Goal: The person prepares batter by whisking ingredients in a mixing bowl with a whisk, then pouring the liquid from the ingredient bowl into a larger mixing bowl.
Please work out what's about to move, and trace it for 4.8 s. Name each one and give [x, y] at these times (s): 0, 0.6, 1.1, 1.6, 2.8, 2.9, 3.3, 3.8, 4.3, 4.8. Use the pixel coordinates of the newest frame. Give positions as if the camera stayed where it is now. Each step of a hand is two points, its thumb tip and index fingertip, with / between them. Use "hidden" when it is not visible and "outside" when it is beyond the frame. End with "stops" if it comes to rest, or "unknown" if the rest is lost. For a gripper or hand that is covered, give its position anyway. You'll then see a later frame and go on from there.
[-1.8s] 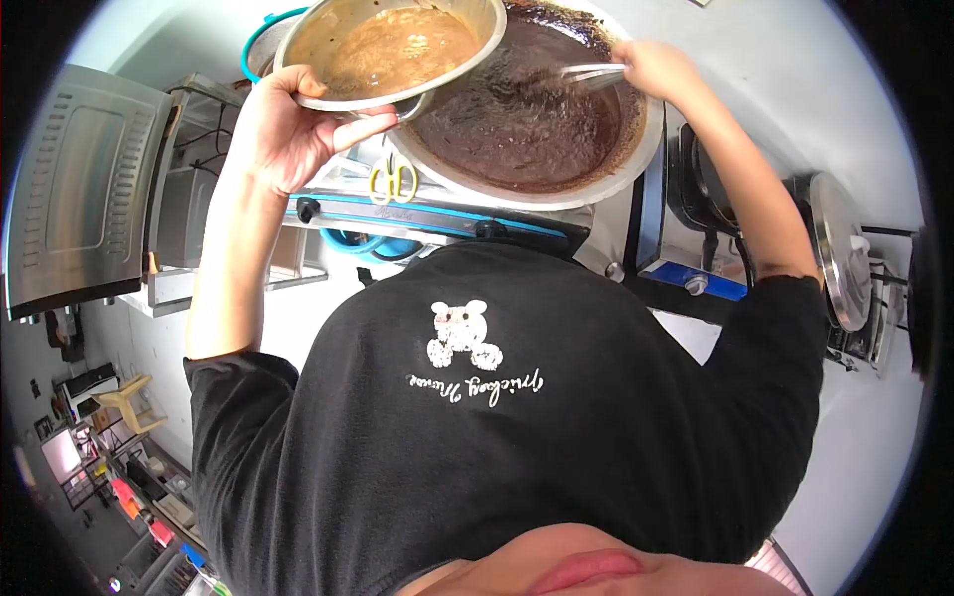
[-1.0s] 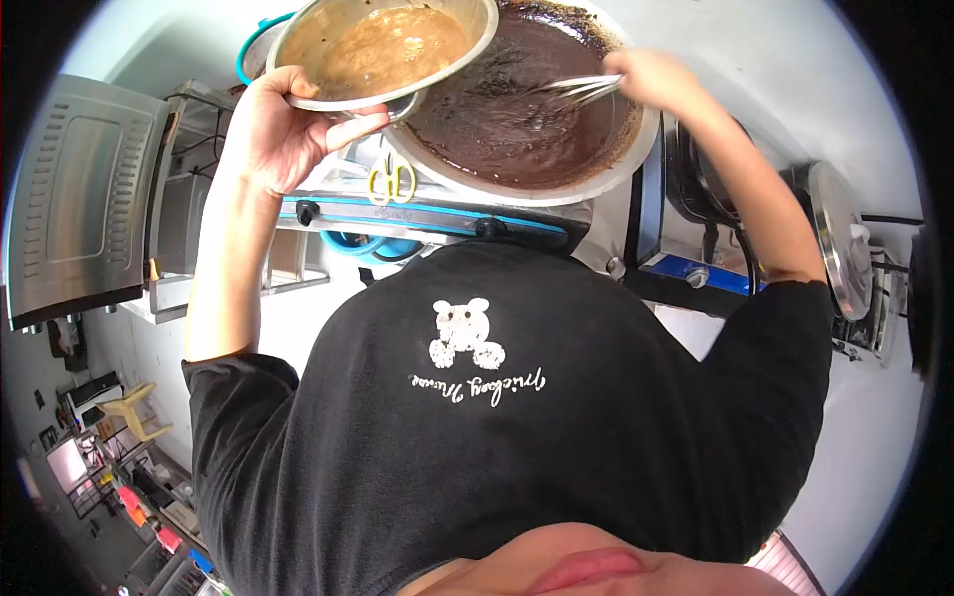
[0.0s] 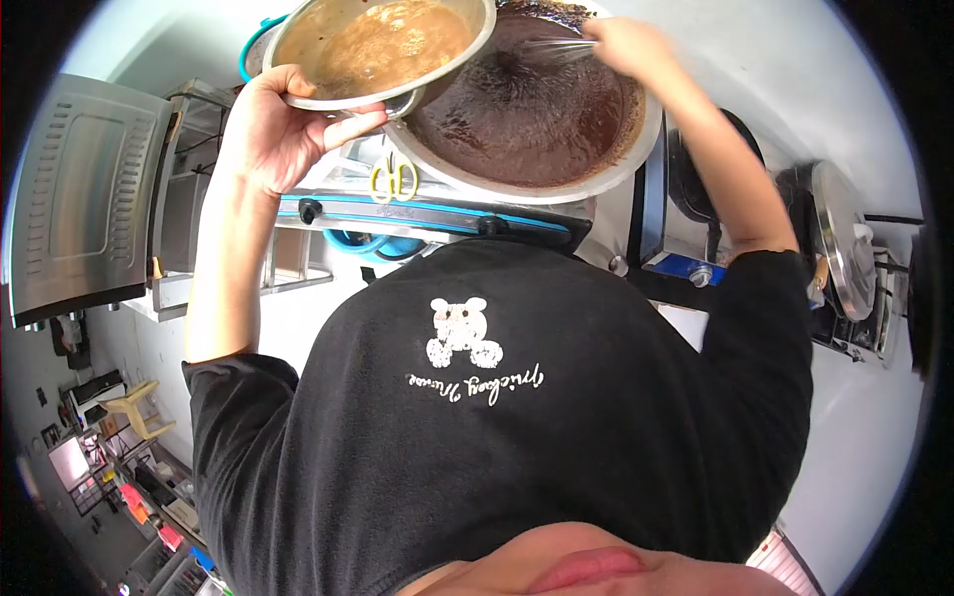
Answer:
stainless steel mixing bowl: [380, 45] [393, 28] [404, 21] [424, 24] [434, 14] [424, 11] [390, 17] [375, 31] [381, 41] [378, 50]
metal wire whisk: [555, 51] [539, 95] [558, 98] [632, 91] [624, 90] [598, 90] [519, 72] [572, 80] [564, 58] [535, 78]
left hand: [309, 82]/[353, 64] [323, 57]/[365, 48] [334, 43]/[367, 41] [365, 25]/[379, 29] [364, 19]/[390, 35] [358, 20]/[391, 33] [312, 41]/[364, 40] [299, 54]/[348, 40] [306, 70]/[354, 52] [296, 83]/[343, 70]
right hand: [602, 46]/[594, 41] [592, 93]/[583, 87] [611, 100]/[599, 91] [697, 113]/[687, 97] [689, 111]/[677, 92] [668, 103]/[654, 87] [574, 81]/[564, 76] [621, 77]/[614, 74] [613, 65]/[605, 55] [585, 88]/[575, 78]

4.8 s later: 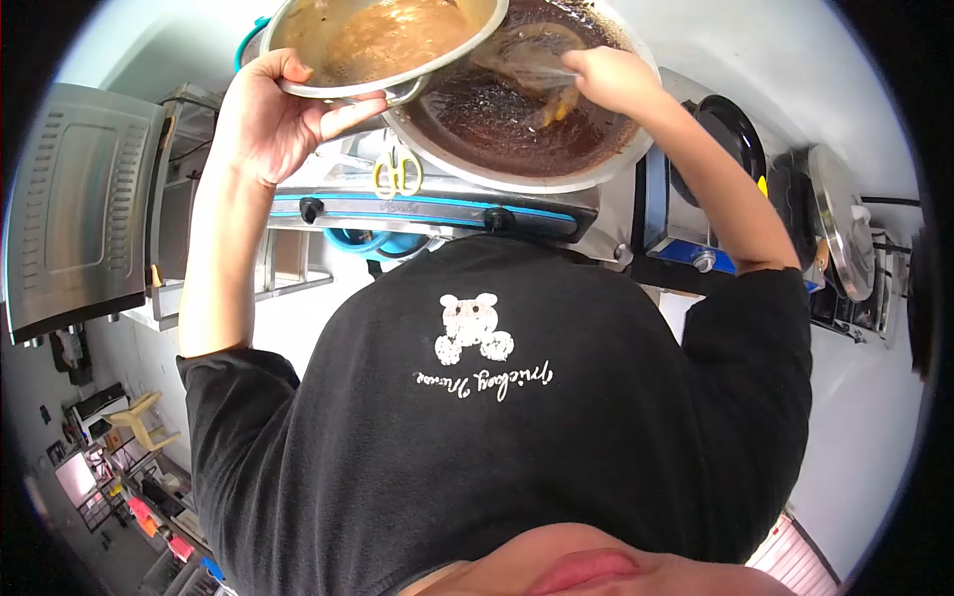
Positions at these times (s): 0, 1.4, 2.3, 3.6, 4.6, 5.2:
stainless steel mixing bowl: [386, 39] [359, 47] [284, 61] [186, 165] [189, 169] [194, 160]
metal wire whisk: [537, 69] [571, 45] [579, 44] [534, 43] [554, 33] [503, 20]
left hand: [302, 73]/[350, 60] [272, 96]/[329, 69] [169, 130]/[249, 80] [148, 261]/[173, 205] [156, 254]/[180, 204] [158, 247]/[185, 196]
right hand: [587, 77]/[577, 68] [613, 45]/[607, 41] [618, 36]/[612, 34] [586, 45]/[581, 41] [596, 27]/[589, 26] [552, 22]/[546, 17]

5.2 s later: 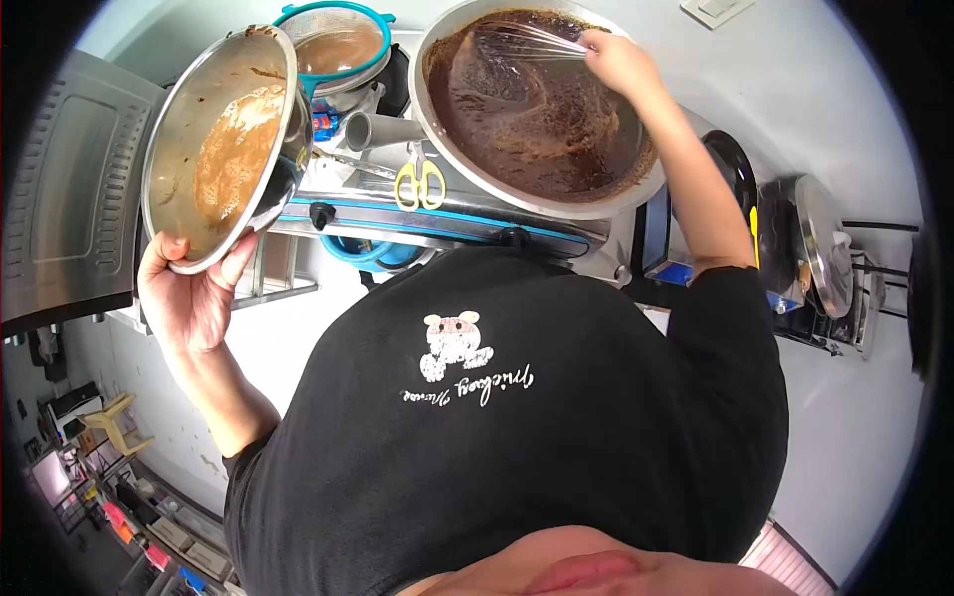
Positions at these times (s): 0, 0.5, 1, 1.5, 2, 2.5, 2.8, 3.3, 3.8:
stainless steel mixing bowl: [227, 146] [219, 161] [218, 165] [224, 163] [237, 142] [245, 136] [235, 143] stops
metal wire whisk: [543, 45] [562, 50] [553, 101] [521, 85] [642, 104] [619, 98] [593, 127] [608, 125] [567, 50]
left hand: [177, 244]/[209, 187] [175, 256]/[203, 199] [177, 259]/[206, 203] [181, 254]/[208, 200] [187, 233]/[217, 180] [191, 224]/[226, 174] [186, 233]/[217, 183] stops
right hand: [590, 54]/[583, 48] [609, 52]/[600, 47] [606, 93]/[599, 90] [573, 85]/[565, 79] [685, 109]/[680, 102] [662, 98]/[655, 94] [639, 123]/[630, 116] [657, 128]/[645, 120] [603, 66]/[596, 57]

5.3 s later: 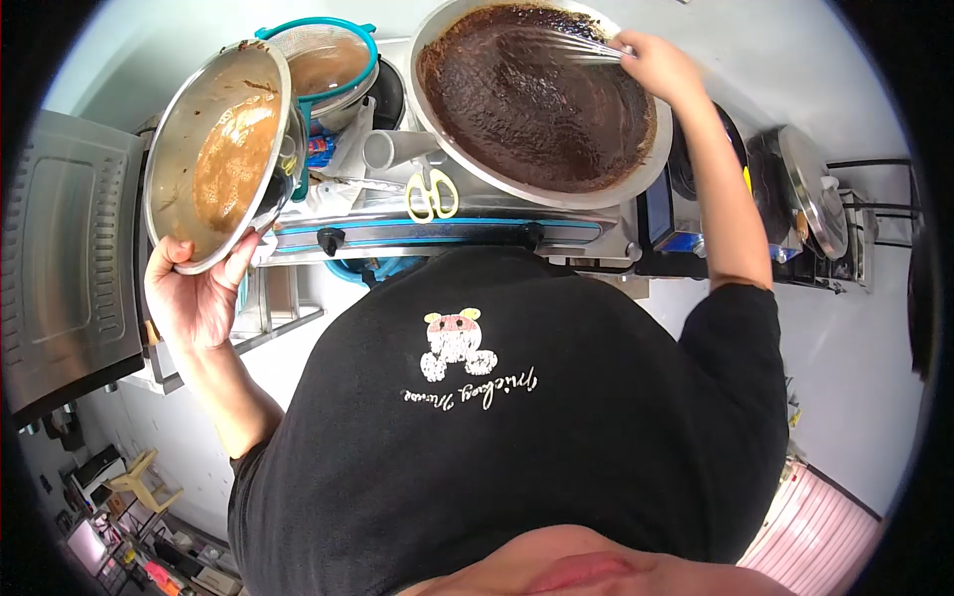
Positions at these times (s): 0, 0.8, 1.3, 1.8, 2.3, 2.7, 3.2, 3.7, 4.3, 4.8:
stainless steel mixing bowl: [224, 155] hidden hidden [234, 183] [267, 222] [275, 246] hidden hidden [246, 225] [235, 201]
metal wire whisk: [574, 49] [657, 135] [566, 102] [562, 79] [560, 73] [553, 44] [540, 41] [532, 49] [548, 94] [554, 64]
right hand: [626, 57]/[615, 45] [722, 141]/[712, 129] [612, 113]/[605, 104] [609, 91]/[600, 83] [604, 78]/[592, 72] [605, 46]/[593, 37] [590, 41]/[578, 34] [584, 49]/[572, 42] [596, 94]/[582, 89] [600, 71]/[591, 63]

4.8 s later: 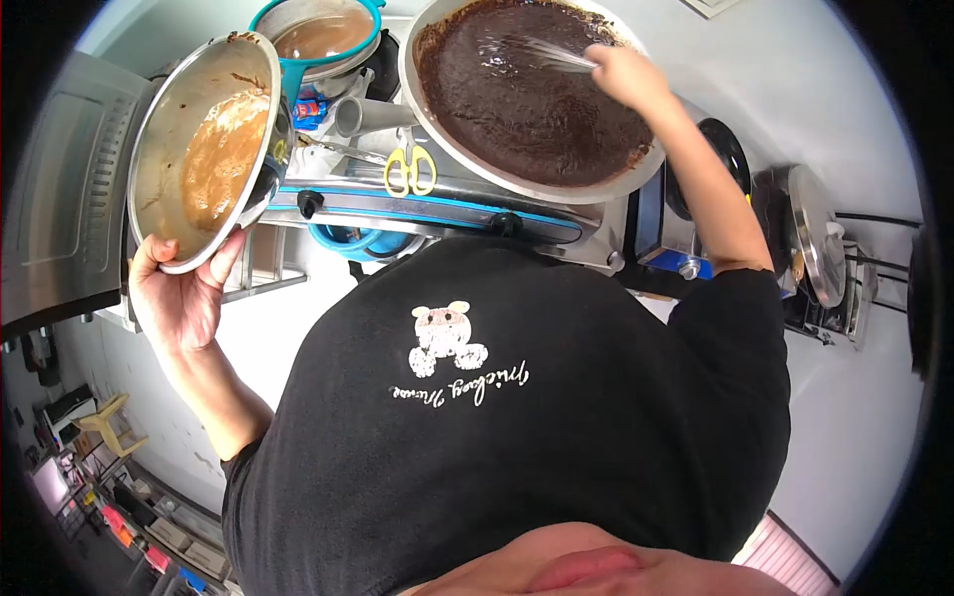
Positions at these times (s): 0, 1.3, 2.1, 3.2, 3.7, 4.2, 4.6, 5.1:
stainless steel mixing bowl: [209, 150] hidden [200, 134] [224, 157] [218, 149] [231, 112] [226, 105] [226, 97]
metal wire whisk: [555, 57] [541, 103] [585, 29] [604, 71] [535, 92] [654, 140] [584, 113] [541, 56]
right hand: [601, 69]/[593, 60] [586, 119]/[579, 112] [615, 48]/[607, 38] [653, 65]/[641, 58] [585, 103]/[573, 97] [726, 164]/[706, 142] [637, 132]/[623, 114] [591, 74]/[571, 55]

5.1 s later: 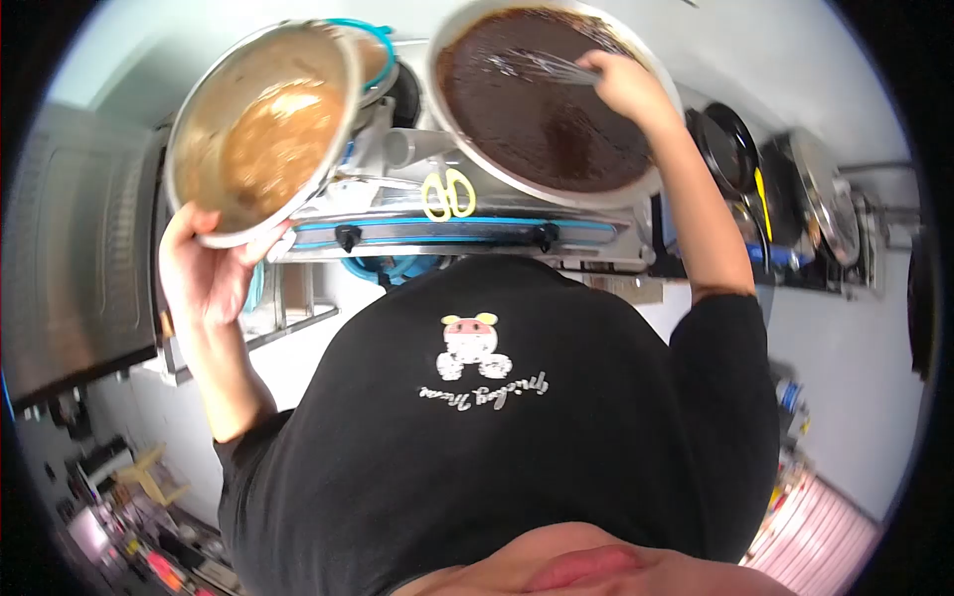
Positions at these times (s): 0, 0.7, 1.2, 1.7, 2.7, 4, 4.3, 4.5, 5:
stainless steel mixing bowl: [265, 134] [463, 23] [504, 29] [527, 41] [527, 37] [486, 29] [482, 33] [477, 38] [389, 49]
metal wire whisk: [555, 67] [626, 73] [633, 99] [640, 80] [607, 82] [600, 111] [583, 79] [611, 89] [596, 68]
left hand: [209, 213]/[241, 167] [394, 28]/[406, 37] [457, 21]/[462, 34] [483, 23]/[476, 33] [486, 12]/[472, 20] [432, 10]/[456, 24] [410, 22]/[427, 38] [398, 24]/[423, 39] [307, 74]/[337, 76]
right hand: [604, 79]/[583, 63] [680, 78]/[659, 62] [673, 98]/[661, 92] [677, 92]/[667, 87] [649, 96]/[633, 85] [648, 110]/[631, 102] [633, 89]/[622, 84] [660, 84]/[649, 80] [645, 70]/[633, 62]

